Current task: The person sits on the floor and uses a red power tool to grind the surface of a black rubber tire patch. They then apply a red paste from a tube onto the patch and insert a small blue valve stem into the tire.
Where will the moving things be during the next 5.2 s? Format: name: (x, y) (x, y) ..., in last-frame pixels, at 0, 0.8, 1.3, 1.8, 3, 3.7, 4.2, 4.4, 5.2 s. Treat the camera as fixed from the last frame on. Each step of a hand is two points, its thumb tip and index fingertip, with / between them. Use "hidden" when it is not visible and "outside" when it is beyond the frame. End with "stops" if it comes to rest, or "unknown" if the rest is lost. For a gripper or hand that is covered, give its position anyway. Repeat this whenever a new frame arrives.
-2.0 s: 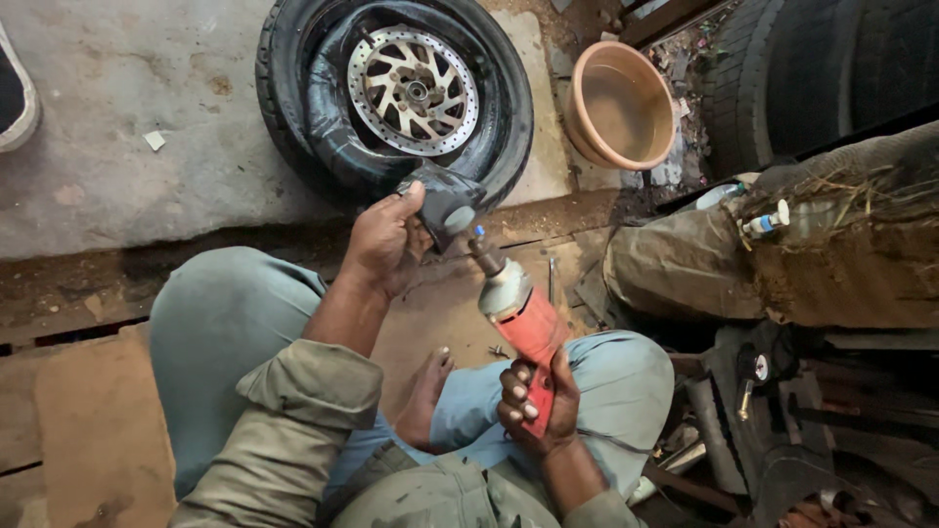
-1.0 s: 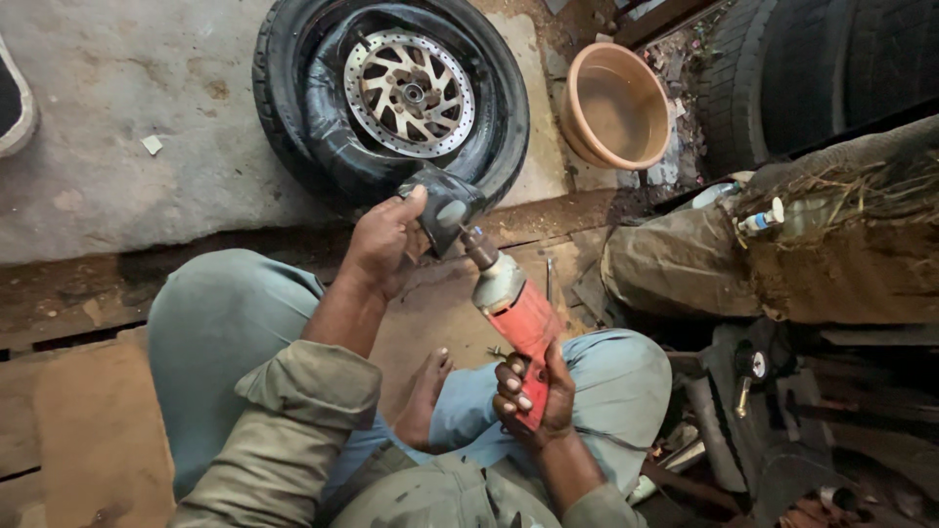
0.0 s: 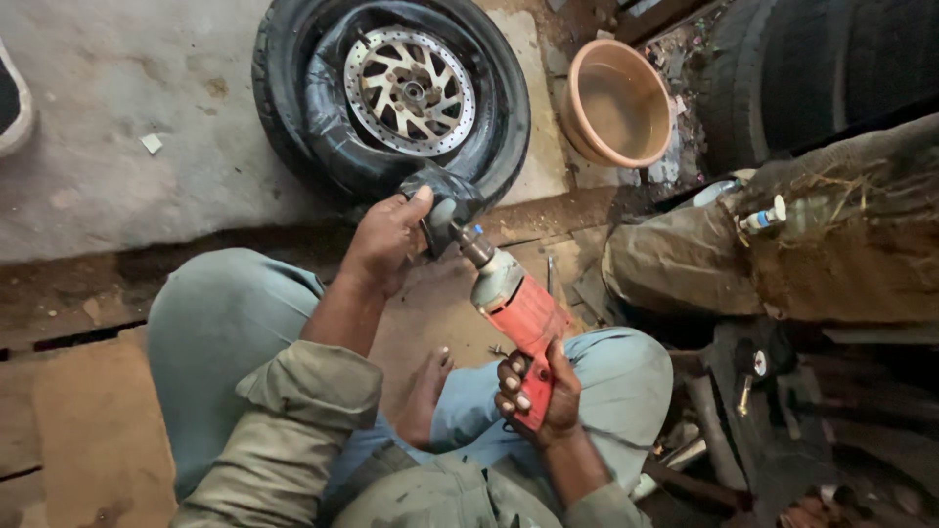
red power drill with grinding bit: (519, 311) (523, 306) (522, 315) (529, 322) (736, 409) (781, 471) (790, 482) stops
black rubber inner tube: (446, 199) (447, 203) (439, 203) (439, 204) (462, 194) (506, 200) (471, 189) (463, 184) (457, 171)
left hand: (427, 190)/(438, 208) (426, 191)/(442, 206) (418, 188)/(425, 204) (419, 187)/(435, 199) (490, 192)/(512, 204) (454, 203)/(479, 204) (450, 178)/(477, 169) (439, 165)/(465, 175) (450, 177)/(466, 165)
right hand: (564, 344)/(522, 367) (567, 340)/(523, 361) (566, 345)/(522, 369) (569, 347)/(525, 370) (740, 423)/(725, 386) (809, 490)/(766, 451) (780, 370)/(732, 373) (633, 237)/(615, 254) (498, 164)/(485, 170)

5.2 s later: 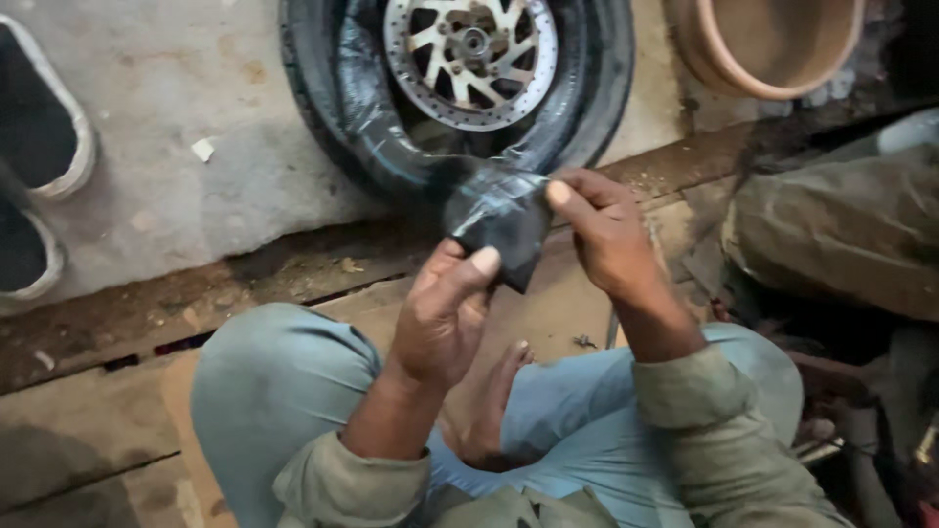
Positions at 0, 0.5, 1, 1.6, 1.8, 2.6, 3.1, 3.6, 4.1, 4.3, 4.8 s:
black rubber inner tube: (496, 217) (494, 237) (487, 244) (491, 245) (497, 246) (548, 244) (550, 253) (534, 250) (553, 258) (574, 271) (593, 289)
small plastic repair kit box: (781, 508) (781, 508) (781, 508) (781, 508) (781, 508) (781, 508) (762, 478) (733, 437) (686, 441) (680, 402) (682, 344)
translucent plastic box lid: (793, 509) (793, 509) (793, 509) (793, 509) (793, 509) (793, 509) (777, 482) (750, 441) (705, 447) (703, 409) (707, 355)
left hand: (477, 253)/(505, 214) (519, 302)/(516, 264) (507, 302)/(513, 270) (510, 303)/(517, 273) (512, 308)/(520, 266) (537, 291)/(548, 243) (510, 296)/(519, 268) (489, 299)/(494, 270) (512, 303)/(515, 269) (539, 321)/(545, 270) (563, 340)/(576, 270)
right hand: (559, 189)/(542, 194) (535, 202)/(532, 208) (526, 211)/(525, 216) (529, 208)/(524, 212) (530, 206)/(528, 214) (800, 430)/(808, 422) (712, 425)/(712, 446) (696, 459)/(767, 428) (660, 476)/(734, 453) (649, 429)/(728, 415) (704, 338)/(731, 340)

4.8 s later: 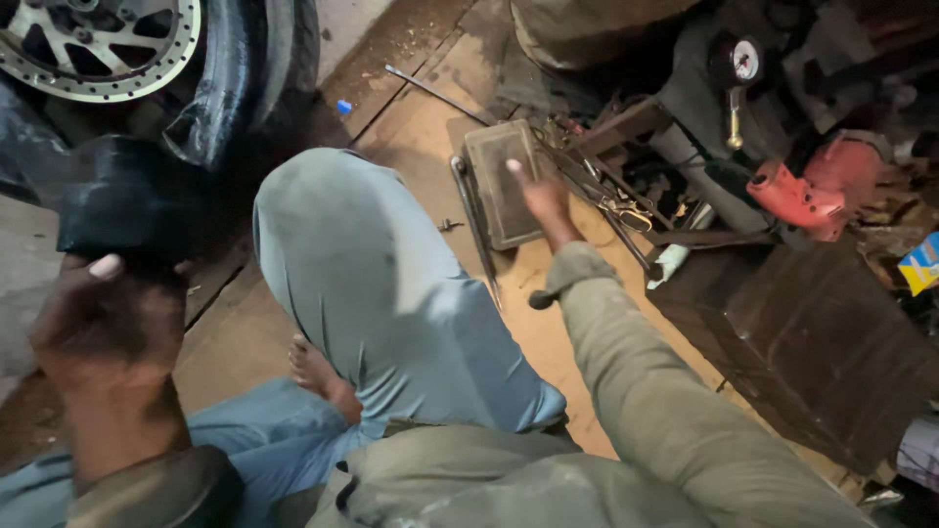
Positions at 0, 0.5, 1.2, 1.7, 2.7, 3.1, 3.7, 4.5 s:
black rubber inner tube: (129, 198) (179, 168) (128, 212) (145, 230) (142, 220) (155, 204) (164, 218) (159, 216)
translucent plastic box lid: (506, 180) (442, 183) hidden hidden hidden hidden hidden hidden
red and white glue tube: hidden (524, 172) (525, 147) (526, 127) (241, 215) (243, 214) (210, 253) (202, 260)
left hand: (113, 256)/(108, 192) (178, 231)/(183, 188) (143, 277)/(146, 237) (168, 262)/(171, 249) (199, 256)/(179, 216) (214, 250)/(183, 223) (211, 258)/(193, 244) (200, 260)/(174, 236)
right hand: (507, 169)/(537, 155) (453, 243)/(452, 218) (501, 154)/(507, 153) (529, 124)/(544, 94) (230, 218)/(247, 209) (231, 159)/(260, 171) (164, 253)/(166, 237) (183, 257)/(138, 254)

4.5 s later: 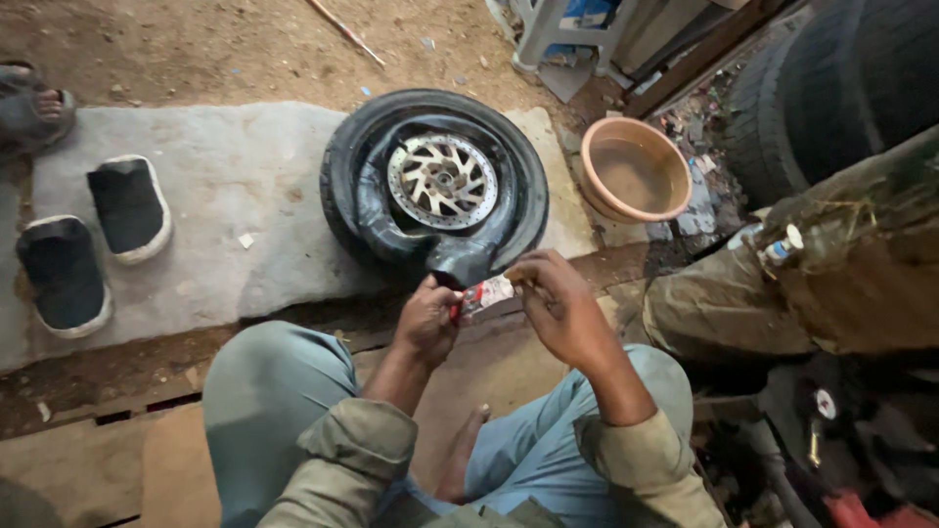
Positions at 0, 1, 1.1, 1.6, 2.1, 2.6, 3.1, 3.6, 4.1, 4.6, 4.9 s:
red and white glue tube: (483, 296) (489, 314) (492, 316) (528, 228) (515, 226) (507, 226) (509, 228) (503, 229) (501, 231) (530, 232) (546, 247)
left hand: (457, 295)/(456, 274) (458, 296)/(456, 279) (455, 284)/(457, 278) (441, 263)/(456, 271) (436, 260)/(453, 270) (434, 260)/(453, 270) (434, 261)/(454, 273) (435, 262)/(454, 273) (432, 262)/(451, 271) (437, 264)/(454, 276) (444, 270)/(455, 277)
right hand: (524, 289)/(515, 274) (501, 294)/(499, 315) (507, 305)/(501, 316) (524, 236)/(525, 241) (509, 227)/(510, 225) (507, 225)/(510, 223) (508, 224)/(510, 223) (502, 226)/(504, 221) (502, 228)/(504, 227) (558, 213)/(549, 234) (560, 232)/(551, 245)

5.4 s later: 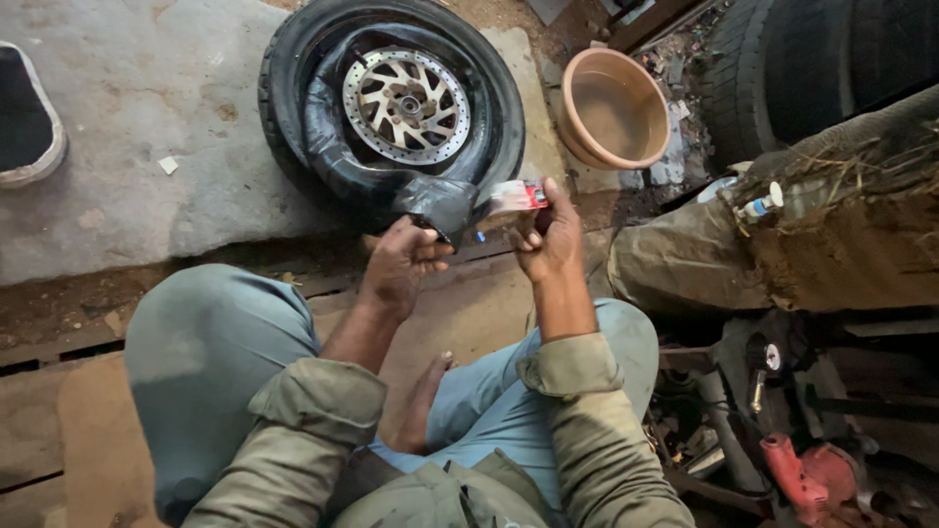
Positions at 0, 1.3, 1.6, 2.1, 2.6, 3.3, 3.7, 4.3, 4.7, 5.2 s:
black rubber inner tube: (437, 205) (437, 204) (435, 205) (431, 205) (430, 204) (423, 185) stops
red and white glue tube: (516, 197) (524, 176) (510, 189) (500, 179) (500, 175) (450, 247) (418, 240) (431, 241) stops
small black glue cap: hidden hidden hidden hidden hidden hidden (477, 283) (469, 234) (463, 236) (447, 233)
left hand: (425, 232)/(431, 229) (429, 238)/(432, 236) (429, 240)/(435, 235) (429, 239)/(434, 233) (429, 237)/(435, 233) (473, 267)/(435, 204) (440, 245)/(400, 196) stops
right hand: (552, 180)/(540, 195) (543, 165)/(539, 170) (532, 171)/(531, 171) (517, 160)/(518, 157) (518, 157)/(522, 147) (486, 239)/(469, 254) (473, 263)/(466, 266) (485, 233)/(471, 220) (472, 242)/(474, 211) (459, 240)/(457, 223)

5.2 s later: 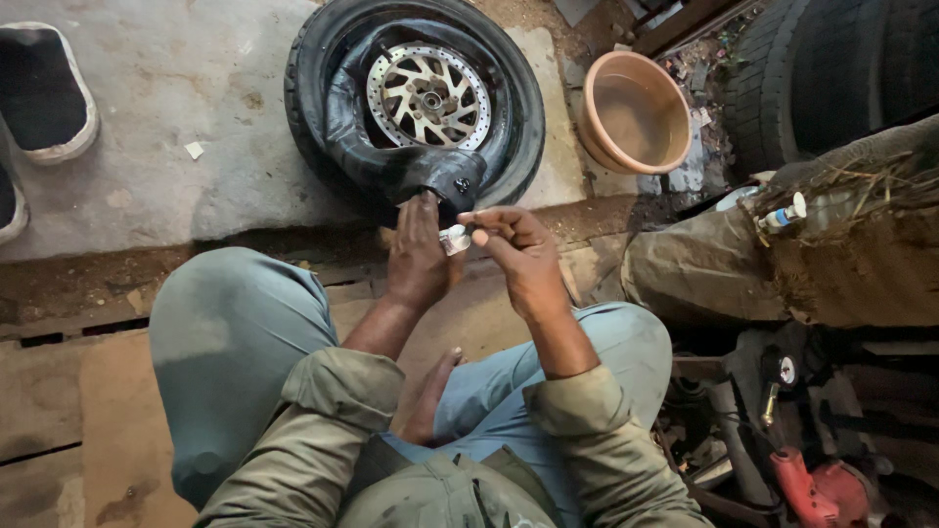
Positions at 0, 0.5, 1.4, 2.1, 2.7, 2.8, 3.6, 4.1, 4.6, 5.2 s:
black rubber inner tube: (445, 175) (444, 174) (445, 176) (447, 178) (452, 181) (452, 179) (456, 172) (442, 196) (441, 195) (433, 197)
red and white glue tube: (453, 239) (453, 237) (454, 237) (456, 242) (458, 245) (457, 246) (468, 242) (574, 192) (514, 186) (492, 187)
small black glue cap: (471, 229) (469, 227) (508, 224) hidden hidden hidden hidden hidden hidden hidden
left hand: (461, 245)/(426, 191) (465, 245)/(428, 192) (459, 249)/(428, 193) (458, 250)/(430, 198) (458, 249)/(436, 198) (459, 249)/(438, 198) (478, 255)/(439, 193) (418, 195)/(437, 214) (423, 196)/(442, 197) (426, 200)/(445, 201)
right hand: (482, 237)/(482, 220) (471, 239)/(476, 216) (520, 231)/(512, 215) (481, 241)/(471, 228) (474, 244)/(481, 232) (469, 240)/(485, 236) (486, 234)/(500, 224) (535, 208)/(545, 179) (490, 193)/(493, 203) (473, 195)/(489, 206)

